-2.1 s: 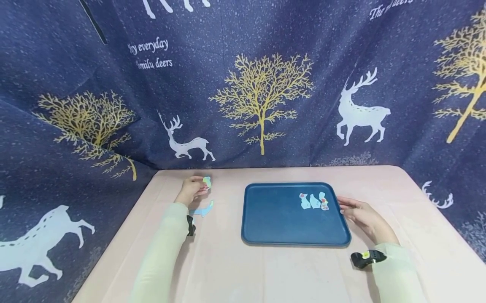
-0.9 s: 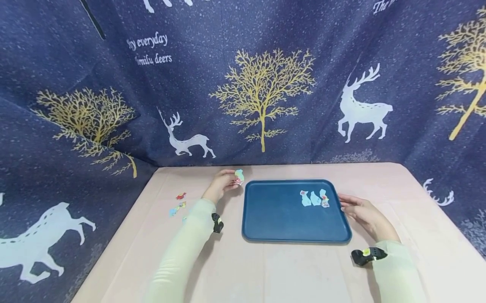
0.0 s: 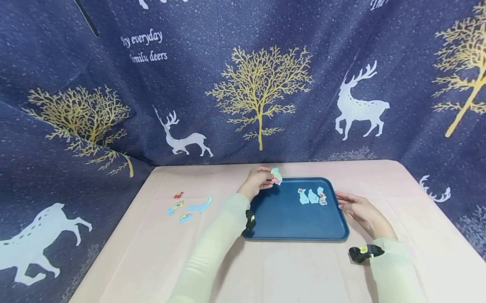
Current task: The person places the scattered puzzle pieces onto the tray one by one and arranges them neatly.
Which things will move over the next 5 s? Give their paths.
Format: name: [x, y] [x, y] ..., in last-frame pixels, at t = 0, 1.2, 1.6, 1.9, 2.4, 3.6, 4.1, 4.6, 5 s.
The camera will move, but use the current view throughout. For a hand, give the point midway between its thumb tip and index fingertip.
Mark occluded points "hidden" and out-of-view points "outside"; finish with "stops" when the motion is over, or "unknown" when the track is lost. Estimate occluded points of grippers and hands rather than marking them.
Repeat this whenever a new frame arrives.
green, yellow and red puzzle piece: [276, 176] [290, 194] stops
left hand: [273, 174] [286, 193] [287, 194] [287, 195] [286, 196] [248, 179] [204, 180] [175, 185] [173, 192]

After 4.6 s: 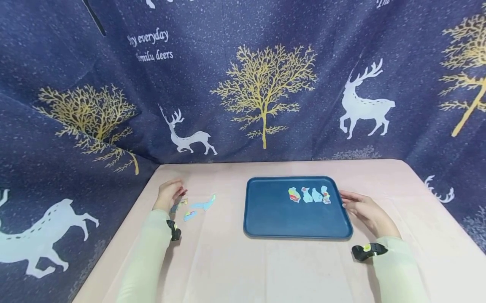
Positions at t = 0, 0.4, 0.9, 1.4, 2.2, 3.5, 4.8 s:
red puzzle piece: [183, 192] [183, 193] [184, 193] [183, 193] [186, 190] [232, 177] [272, 177]
left hand: [180, 183] [178, 190] [181, 195] [181, 196] [182, 187] [231, 176] [271, 175]

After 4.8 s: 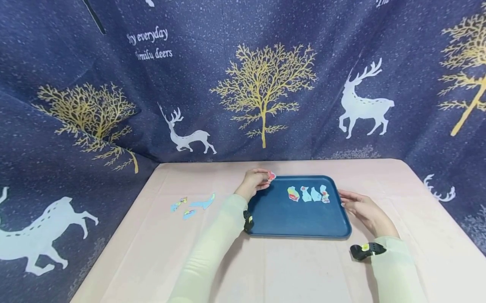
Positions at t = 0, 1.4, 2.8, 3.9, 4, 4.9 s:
red puzzle piece: [271, 176] [280, 191] stops
left hand: [270, 175] [280, 191] [280, 192] [263, 177] [258, 176] [207, 185]

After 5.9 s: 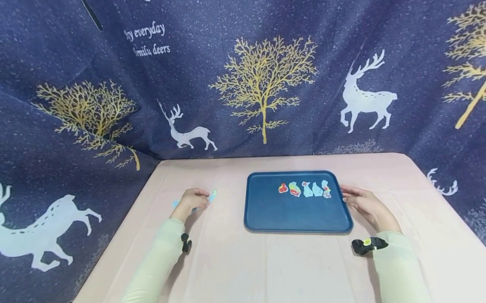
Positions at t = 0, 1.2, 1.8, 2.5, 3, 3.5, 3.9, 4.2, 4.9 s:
curved light blue puzzle piece: [213, 195] [214, 195] [229, 187] [253, 179] [268, 181] [273, 186] stops
left hand: [206, 200] [211, 195] [227, 185] [251, 176] [266, 179] [272, 184] stops

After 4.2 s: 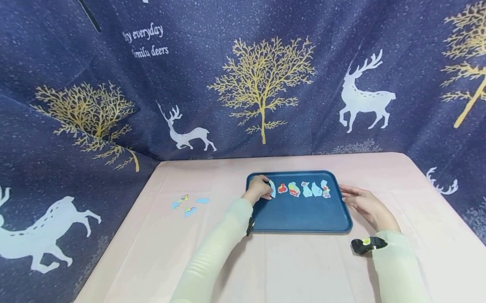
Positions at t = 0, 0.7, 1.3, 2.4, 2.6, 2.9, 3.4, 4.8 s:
left hand: [271, 187] [272, 186] [272, 186] [231, 179] [218, 181] [205, 187] [196, 198] [200, 202]

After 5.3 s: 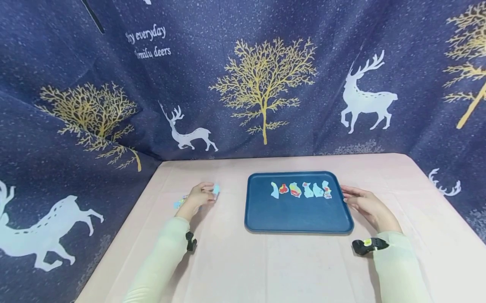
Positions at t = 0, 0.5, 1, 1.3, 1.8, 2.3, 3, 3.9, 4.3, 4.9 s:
small light blue puzzle piece: [216, 189] [229, 186] [243, 180] [252, 179] [262, 180] [266, 185] [267, 188] stops
left hand: [212, 192] [227, 187] [242, 181] [251, 179] [260, 178] [265, 183] [266, 186] [264, 189] [261, 184] [216, 176]

